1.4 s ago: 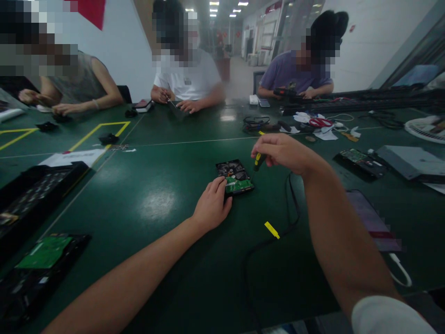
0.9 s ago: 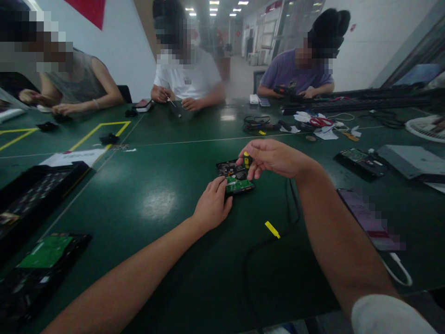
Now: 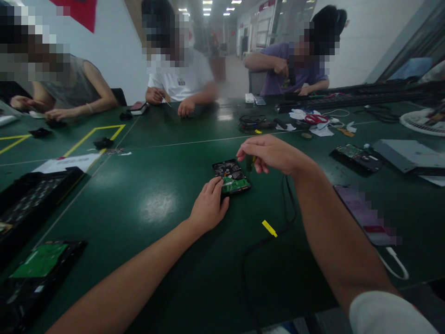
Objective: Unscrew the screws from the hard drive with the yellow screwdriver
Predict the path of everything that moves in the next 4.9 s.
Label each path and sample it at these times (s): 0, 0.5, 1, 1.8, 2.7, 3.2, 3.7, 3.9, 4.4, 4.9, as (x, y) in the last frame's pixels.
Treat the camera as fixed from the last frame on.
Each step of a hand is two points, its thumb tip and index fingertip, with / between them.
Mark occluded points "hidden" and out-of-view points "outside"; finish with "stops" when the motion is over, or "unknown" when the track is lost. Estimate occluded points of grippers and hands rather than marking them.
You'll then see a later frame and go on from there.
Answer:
yellow and black screwdriver: (250, 162) (241, 164) (244, 163) (247, 160) (243, 156) (249, 159) (244, 158) (243, 158) (248, 160) (244, 161)
right hand: (239, 148)/(239, 158) (235, 153)/(234, 160) (237, 150)/(244, 154) (241, 147)/(244, 152) (241, 143)/(237, 150) (247, 148)/(247, 151) (238, 146)/(236, 153) (238, 148)/(238, 152) stops

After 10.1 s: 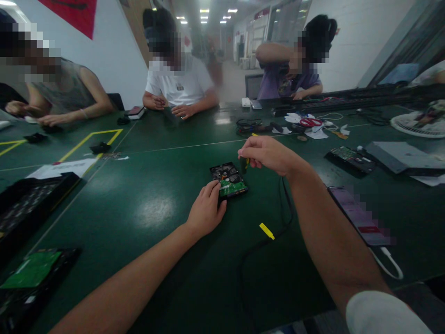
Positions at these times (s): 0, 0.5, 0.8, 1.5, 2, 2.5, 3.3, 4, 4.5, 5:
right hand: (237, 153)/(242, 156) (235, 152)/(234, 158) (235, 154)/(237, 155) (235, 154)/(232, 158) (235, 156)/(238, 156) (235, 152)/(239, 156) (235, 149)/(240, 151) (237, 147)/(234, 154) (241, 148)/(242, 150) (236, 148)/(236, 151)

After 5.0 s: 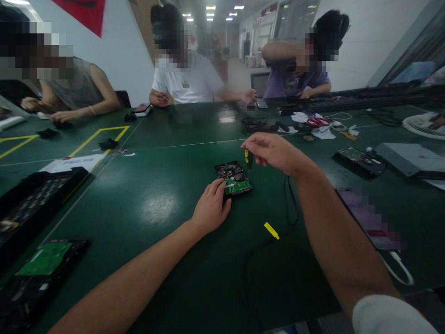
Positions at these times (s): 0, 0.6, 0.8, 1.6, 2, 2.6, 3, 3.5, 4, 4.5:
right hand: (243, 146)/(243, 149) (243, 145)/(242, 152) (242, 147)/(243, 148) (244, 144)/(248, 145) (246, 148)/(251, 146) (246, 145)/(247, 148) (245, 150)/(249, 150) (243, 144)/(245, 150) (245, 150)/(252, 150) (244, 144)/(244, 149)

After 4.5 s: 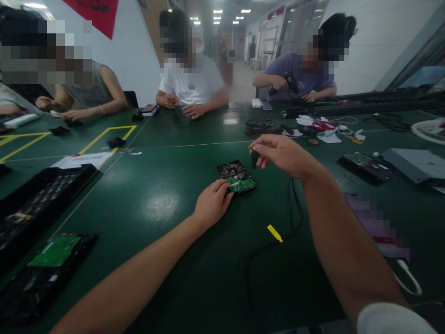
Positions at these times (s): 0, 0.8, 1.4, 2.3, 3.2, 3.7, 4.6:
right hand: (250, 147)/(250, 151) (251, 146)/(250, 152) (252, 149)/(255, 150) (250, 146)/(253, 151) (254, 148)/(255, 152) (253, 147)/(258, 153) (250, 153)/(259, 157)

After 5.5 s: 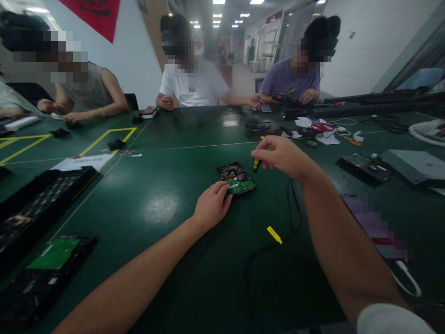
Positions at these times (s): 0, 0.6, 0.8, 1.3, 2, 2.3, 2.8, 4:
right hand: (249, 153)/(257, 155) (248, 152)/(245, 153) (249, 152)/(250, 155) (249, 151)/(245, 157) (249, 150)/(250, 158) (247, 153)/(244, 156) (249, 157)/(251, 155) (248, 152)/(251, 153)

